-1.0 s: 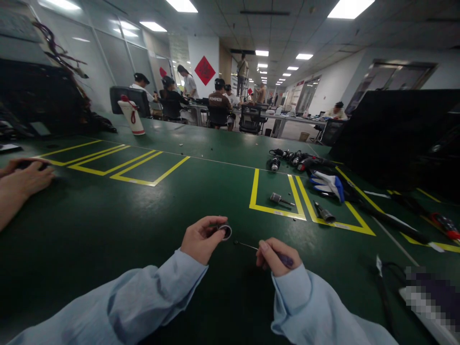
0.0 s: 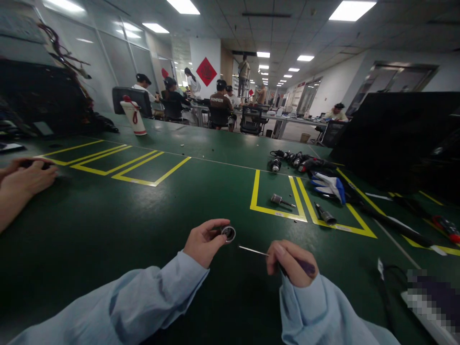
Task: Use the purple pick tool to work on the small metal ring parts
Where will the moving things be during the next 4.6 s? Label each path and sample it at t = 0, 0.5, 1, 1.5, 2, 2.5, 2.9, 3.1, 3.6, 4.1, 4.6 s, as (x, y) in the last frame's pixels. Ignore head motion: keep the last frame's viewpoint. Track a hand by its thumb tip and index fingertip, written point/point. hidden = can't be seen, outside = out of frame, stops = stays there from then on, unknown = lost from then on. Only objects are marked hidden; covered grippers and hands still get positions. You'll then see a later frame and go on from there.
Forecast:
purple-handled pick tool: (284, 260) (266, 272) (264, 279) (262, 285) (264, 284) (280, 226) (275, 232) (275, 225) (277, 233) (271, 242) (270, 242)
metal cylindrical part with shaft: (226, 233) (233, 240) (232, 245) (231, 246) (230, 244) (197, 196) (231, 211) (239, 216) (239, 222) (241, 225) (241, 226)
left hand: (229, 237)/(230, 224) (234, 245)/(236, 231) (232, 243)/(239, 235) (232, 244)/(238, 234) (232, 241)/(237, 233) (206, 201)/(202, 190) (242, 216)/(235, 209) (249, 223)/(243, 217) (247, 226)/(244, 225) stops
right hand: (270, 245)/(266, 267) (255, 265)/(249, 274) (253, 271)/(246, 279) (252, 276)/(245, 283) (254, 277)/(244, 281) (275, 221)/(269, 224) (277, 216)/(269, 231) (281, 215)/(273, 223) (271, 227)/(264, 229) (261, 234)/(253, 237) (260, 232)/(253, 236)

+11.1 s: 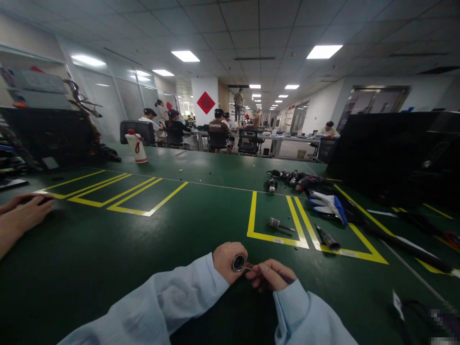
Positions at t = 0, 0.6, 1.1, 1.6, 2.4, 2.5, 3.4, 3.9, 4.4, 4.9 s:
left hand: (250, 265)/(243, 265) (246, 264)/(243, 264) (246, 265)/(244, 264) (247, 266)/(244, 264) (249, 271)/(246, 269) (248, 271)/(246, 270) (248, 265)/(244, 265) (255, 272)/(248, 268) (253, 270)/(250, 274) (249, 273)/(251, 272)
right hand: (259, 264)/(253, 273) (259, 265)/(252, 272) (261, 264)/(252, 271) (262, 263)/(254, 268) (259, 268)/(253, 278) (261, 266)/(255, 274) (263, 264)/(256, 269) (277, 257)/(271, 269) (279, 254)/(276, 272) (269, 256)/(266, 270)

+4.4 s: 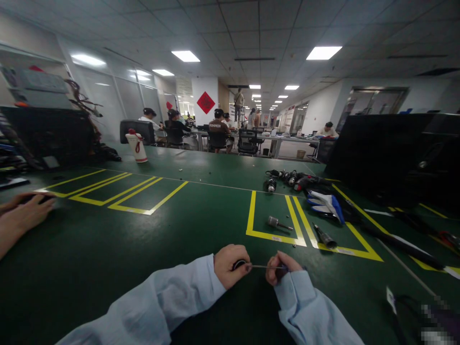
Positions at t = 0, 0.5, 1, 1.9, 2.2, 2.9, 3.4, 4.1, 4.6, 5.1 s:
purple-handled pick tool: (275, 267) (273, 270) (285, 250) (321, 235) (318, 229) (240, 325) (245, 314) (270, 320) (266, 317) (271, 323)
metal cylindrical part with shaft: (239, 264) (241, 263) (244, 260) (287, 251) (283, 253) stops
metal cylindrical part with shaft: (326, 238) (326, 238) (326, 238) (325, 238) (318, 232) (228, 330) (229, 323) (215, 277) (217, 285) (216, 285)
left hand: (251, 266)/(248, 271) (247, 268)/(249, 268) (242, 263)/(249, 267) (296, 262)/(295, 250) (277, 278)/(282, 274) outside/(235, 326) (221, 340)/(234, 331) (211, 290)/(209, 280) (213, 289)/(220, 272) (215, 295)/(221, 272)
right hand: (277, 251)/(273, 268) (267, 252)/(264, 266) (286, 234)/(283, 248) (323, 242)/(322, 237) (309, 231)/(313, 226) outside/(229, 331) outside/(234, 321) (252, 306)/(254, 340) (250, 298)/(257, 339) (261, 314)/(251, 337)

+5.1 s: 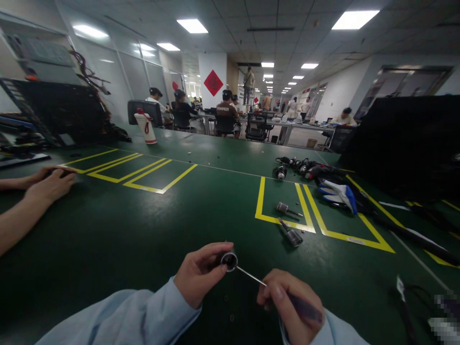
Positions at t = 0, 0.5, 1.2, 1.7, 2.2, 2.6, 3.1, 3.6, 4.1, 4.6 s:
purple-handled pick tool: (284, 296) (265, 313) (260, 317) (268, 311) (265, 319) (271, 322) (266, 312) (258, 320) (255, 325) (267, 331)
metal cylindrical part with shaft: (229, 260) (231, 266) (229, 267) (228, 262) (229, 262) (228, 260) (230, 267) (229, 271) stops
left hand: (228, 268)/(233, 249) (229, 273)/(233, 258) (228, 269)/(230, 260) (230, 267)/(230, 251) (230, 269)/(230, 253) (230, 266)/(232, 248) (233, 272)/(235, 255) (230, 271)/(235, 260) stops
right hand: (275, 288)/(264, 306) (253, 307)/(246, 319) (250, 312)/(243, 325) (251, 294)/(256, 337) (246, 312)/outside (257, 313)/outside (256, 310)/(247, 316) (248, 316)/(241, 324) (243, 317)/(239, 324) (260, 329)/(249, 338)

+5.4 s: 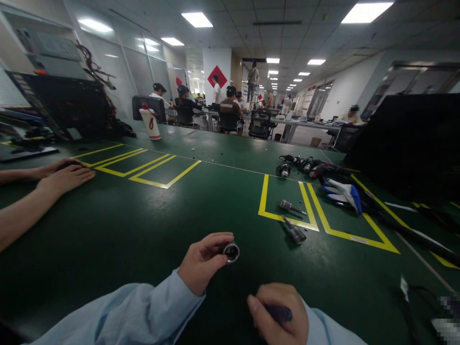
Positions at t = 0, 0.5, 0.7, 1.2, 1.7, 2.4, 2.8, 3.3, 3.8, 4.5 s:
purple-handled pick tool: (266, 310) (278, 305) (268, 307) (258, 311) (255, 312) (252, 311) (262, 310) (277, 252) (279, 257) (270, 267)
metal cylindrical part with shaft: (231, 252) (234, 253) (236, 258) (236, 263) (235, 265) (236, 263) (227, 246) (224, 229) (235, 225) (241, 241)
left hand: (231, 259)/(234, 241) (235, 260)/(232, 246) (236, 266)/(236, 250) (232, 266)/(237, 256) (229, 268)/(238, 262) (232, 264)/(238, 259) (227, 248)/(231, 239) (229, 232)/(232, 218) (250, 229)/(242, 226) (252, 241)/(245, 243)
right hand: (248, 298)/(257, 331) (267, 303)/(258, 308) (256, 305)/(248, 309) (249, 306)/(241, 314) (249, 310)/(242, 318) (244, 307)/(240, 313) (255, 314)/(246, 318) (268, 251)/(264, 251) (281, 256)/(266, 251) (265, 268)/(255, 260)

